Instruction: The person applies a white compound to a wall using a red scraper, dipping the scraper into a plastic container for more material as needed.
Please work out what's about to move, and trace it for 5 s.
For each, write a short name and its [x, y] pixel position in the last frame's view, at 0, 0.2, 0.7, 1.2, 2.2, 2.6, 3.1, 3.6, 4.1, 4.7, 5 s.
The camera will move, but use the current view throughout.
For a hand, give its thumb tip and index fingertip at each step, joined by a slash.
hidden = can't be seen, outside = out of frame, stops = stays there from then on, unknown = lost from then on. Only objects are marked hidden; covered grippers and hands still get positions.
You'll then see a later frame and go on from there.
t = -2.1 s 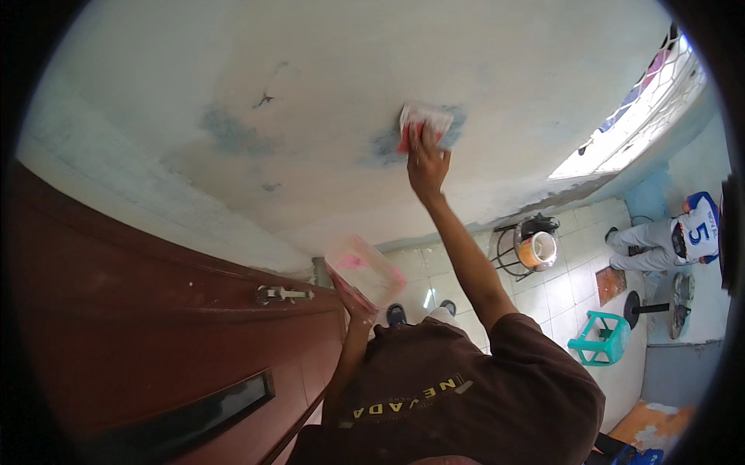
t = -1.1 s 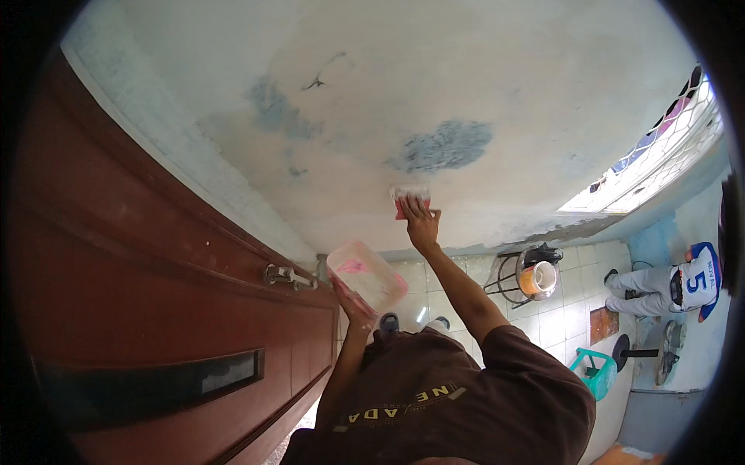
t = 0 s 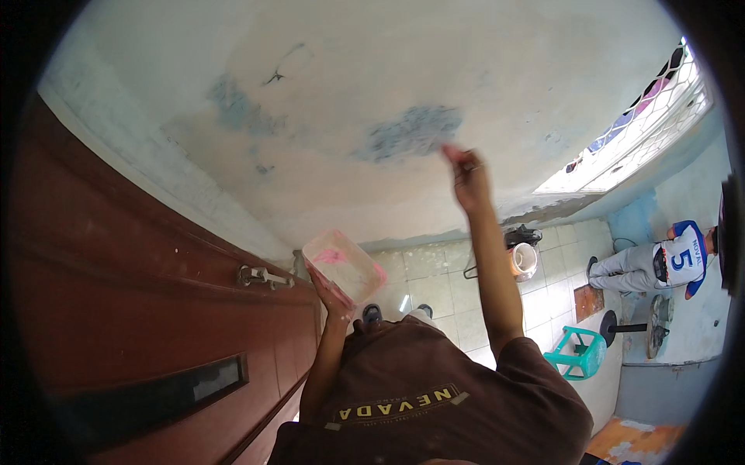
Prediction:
red plastic scraper: [449, 151] [416, 181] [487, 144] [494, 85] [438, 177] [515, 97] [445, 145] [430, 189] [512, 135] [432, 138] [497, 149]
pink plastic container of compound: [345, 267] [344, 267] [346, 265] [374, 258] [387, 268] [406, 260] [415, 254] [417, 258] [425, 254] [408, 271] [393, 262]
left hand: [307, 269]/[324, 250] [305, 270]/[322, 250] [310, 266]/[327, 247] [338, 262]/[350, 242] [360, 286]/[364, 261] [377, 276]/[382, 251] [387, 268]/[392, 245] [390, 270]/[394, 247] [398, 266]/[404, 242] [380, 283]/[385, 258] [362, 274]/[372, 250]
right hand: [465, 152]/[454, 151] [427, 171]/[417, 171] [499, 143]/[497, 146] [515, 97]/[500, 91] [455, 172]/[444, 170] [531, 117]/[520, 105] [458, 147]/[448, 140] [437, 183]/[430, 182] [524, 153]/[507, 140] [463, 143]/[447, 131] [510, 160]/[498, 148]

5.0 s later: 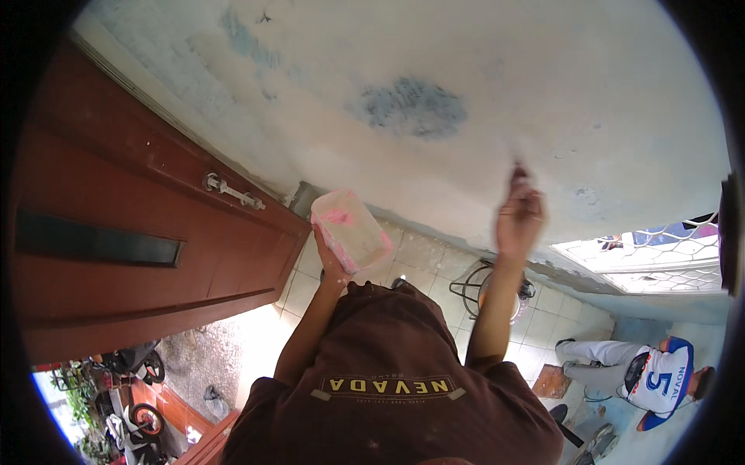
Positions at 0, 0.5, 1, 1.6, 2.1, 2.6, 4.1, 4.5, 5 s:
red plastic scraper: [518, 170] [480, 114] [397, 172] [413, 143] [474, 41] [407, 141] [332, 172] [396, 126] [364, 168]
pink plastic container of compound: [352, 230] [328, 214] [301, 200] [293, 208] [294, 207] [294, 206] [273, 237] [287, 243] [291, 244]
left hand: [313, 225]/[340, 208] [290, 200]/[319, 188] [269, 184]/[296, 175] [262, 188]/[290, 181] [265, 188]/[295, 183] [266, 187]/[294, 182] [242, 224]/[265, 215] [257, 235]/[281, 223] [260, 237]/[285, 225]
right hand: [527, 190]/[520, 170] [501, 131]/[489, 116] [410, 166]/[406, 168] [432, 148]/[421, 151] [505, 46]/[485, 46] [423, 144]/[418, 137] [344, 170]/[343, 173] [413, 138]/[405, 128] [381, 172]/[379, 171]

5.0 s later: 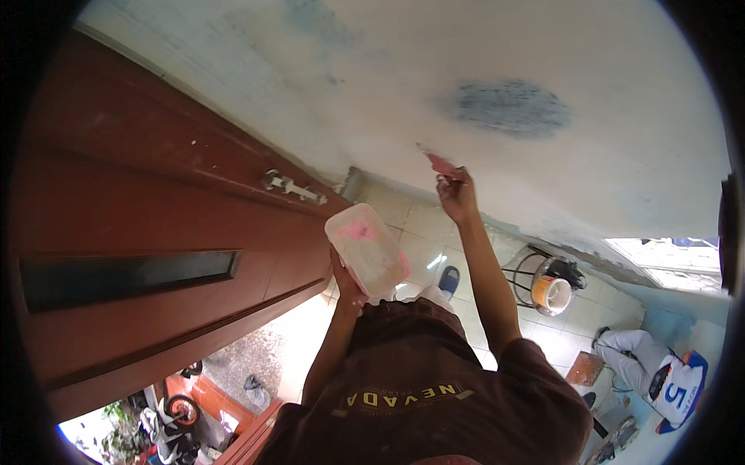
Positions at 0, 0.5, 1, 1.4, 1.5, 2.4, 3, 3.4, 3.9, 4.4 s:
red plastic scraper: [439, 163] [410, 140] [584, 172] [478, 162] [520, 138] [591, 153] [571, 277] [563, 270] [554, 244] [548, 245]
pink plastic container of compound: [367, 250] [326, 266] [394, 256] [374, 266] [378, 263] [423, 261] [504, 258] [523, 256] [522, 247] [519, 247]
left hand: [332, 245]/[357, 228] [296, 260]/[318, 246] [362, 241]/[390, 232] [343, 259]/[367, 243] [349, 257]/[373, 241] [394, 256]/[416, 239] [478, 234]/[506, 223] [504, 238]/[527, 224] stops
right hand: [457, 167]/[455, 167] [421, 146]/[413, 143] [585, 194]/[577, 164] [489, 166]/[478, 158] [539, 156]/[528, 141] [609, 174]/[601, 153] [585, 278]/[582, 270] [565, 275]/[569, 266] [555, 261]/[558, 245] [548, 258]/[554, 239]

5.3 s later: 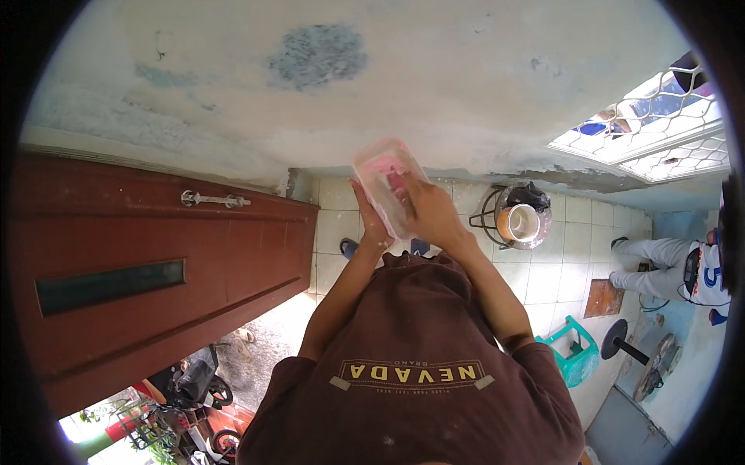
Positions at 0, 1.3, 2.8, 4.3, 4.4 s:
red plastic scraper: [397, 186] [393, 185] [392, 188] [395, 186] [405, 171]
pink plastic container of compound: [390, 186] [380, 199] [391, 187] [386, 192] [387, 193]
right hand: [410, 194]/[405, 176] [399, 205]/[399, 179] [398, 202]/[399, 181] [408, 192]/[410, 180] [409, 183]/[412, 170]

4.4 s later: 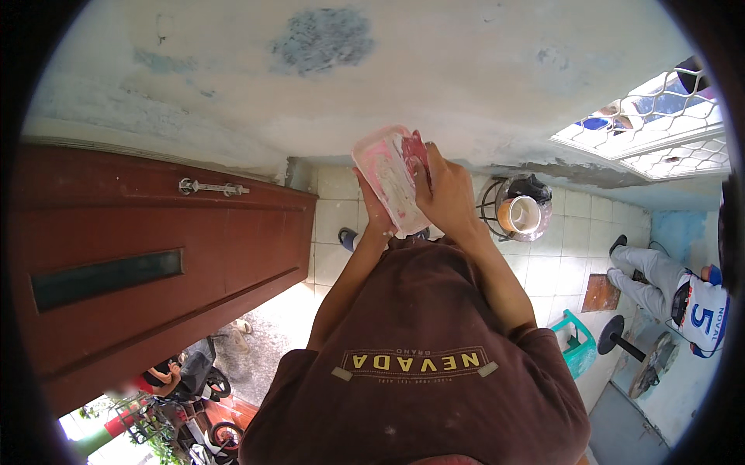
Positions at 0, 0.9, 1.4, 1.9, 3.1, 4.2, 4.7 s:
red plastic scraper: [413, 157] [431, 156] [417, 157] [428, 150] [432, 153] [447, 164] [497, 109]
left hand: [355, 168]/[387, 146] [359, 159]/[390, 138] [360, 158]/[390, 137] [364, 160]/[397, 138] [358, 160]/[393, 138] [346, 186]/[374, 161] [359, 166]/[391, 154]
right hand: [417, 169]/[421, 156] [430, 167]/[437, 158] [426, 168]/[430, 152] [431, 163]/[437, 148] [429, 164]/[433, 152] [466, 164]/[455, 151] [518, 121]/[509, 113]

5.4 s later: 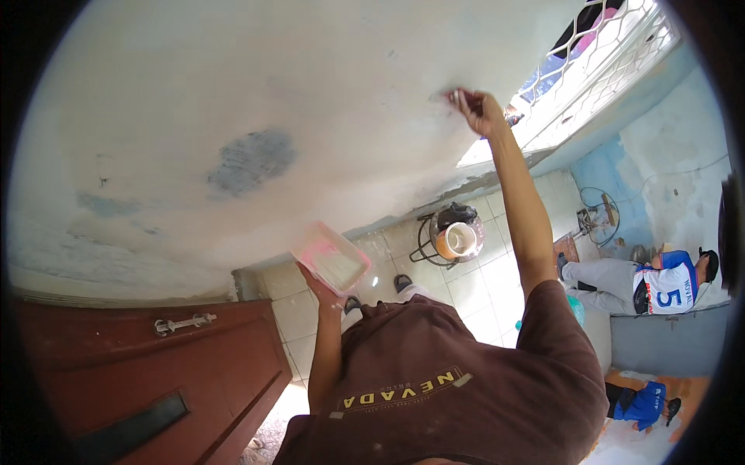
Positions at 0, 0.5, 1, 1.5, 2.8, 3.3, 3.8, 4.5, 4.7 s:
red plastic scraper: [452, 98] [431, 132] [427, 142] [454, 140] [448, 134] [438, 162] [432, 136] [484, 57] [481, 74]
pink plastic container of compound: [332, 258] [358, 246] [387, 260] [399, 271] [406, 250] [402, 249] [400, 250] [391, 253] [381, 259]
left hand: [301, 259]/[319, 239] [330, 251]/[345, 230] [364, 273]/[372, 248] [376, 286]/[381, 261] [379, 260]/[388, 236] [376, 261]/[384, 236] [373, 263]/[383, 238] [360, 263]/[375, 238] [348, 268]/[365, 242]
right hand: [474, 93]/[461, 93] [450, 126]/[447, 124] [443, 136]/[438, 135] [459, 134]/[457, 131] [455, 140]/[449, 137] [441, 162]/[440, 160] [437, 138]/[438, 136] [503, 70]/[492, 62] [491, 95]/[481, 84]

